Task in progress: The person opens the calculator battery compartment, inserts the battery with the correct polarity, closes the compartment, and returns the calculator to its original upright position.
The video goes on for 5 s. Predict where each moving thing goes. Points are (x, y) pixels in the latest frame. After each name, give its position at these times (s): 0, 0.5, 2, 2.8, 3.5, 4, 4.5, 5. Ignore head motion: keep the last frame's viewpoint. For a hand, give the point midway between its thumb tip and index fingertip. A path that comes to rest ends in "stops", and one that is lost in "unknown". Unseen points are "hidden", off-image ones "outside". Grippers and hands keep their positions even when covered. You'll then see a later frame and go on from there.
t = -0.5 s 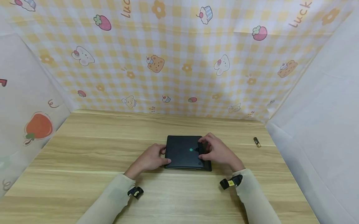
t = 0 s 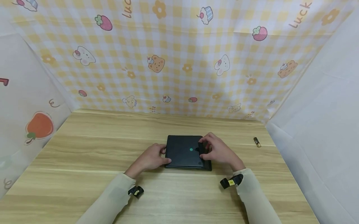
black battery cover: (201, 149) (202, 147) (208, 145) (215, 143) (218, 142) (220, 142) (222, 142) (225, 142)
right hand: (198, 150) (198, 149) (205, 146) (212, 144) (216, 144) (217, 144) (220, 143) (222, 144)

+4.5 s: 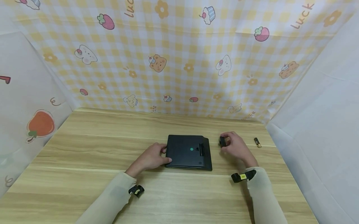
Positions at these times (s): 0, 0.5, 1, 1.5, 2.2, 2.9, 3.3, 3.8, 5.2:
right hand: (220, 143) (222, 144) (223, 145) (223, 145) (223, 145) (238, 141) (246, 141) (253, 140) (256, 143)

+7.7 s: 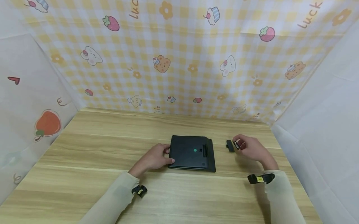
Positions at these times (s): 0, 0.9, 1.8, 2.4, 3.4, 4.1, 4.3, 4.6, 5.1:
black and gold battery: (237, 145) (226, 144) (210, 146) (205, 148) stops
right hand: (235, 147) (224, 144) (209, 144) (204, 145) (202, 145) (203, 150) (202, 153) (202, 156) (202, 157)

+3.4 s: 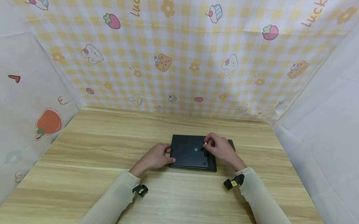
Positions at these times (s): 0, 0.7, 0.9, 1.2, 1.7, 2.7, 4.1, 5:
right hand: (203, 145) (204, 150) (203, 153) (203, 156) (203, 156) (203, 158) (202, 159) (218, 149)

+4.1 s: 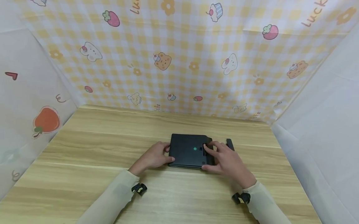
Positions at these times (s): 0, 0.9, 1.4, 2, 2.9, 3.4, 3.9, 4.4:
right hand: (201, 158) (217, 149) (225, 145) stops

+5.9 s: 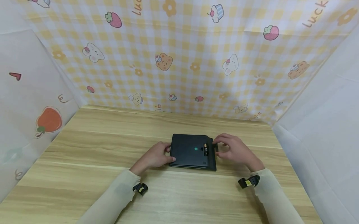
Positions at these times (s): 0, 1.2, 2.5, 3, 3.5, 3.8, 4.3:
black battery cover: (216, 148) (211, 148) (210, 149) (209, 149) stops
right hand: (213, 149) (207, 149) (205, 150) stops

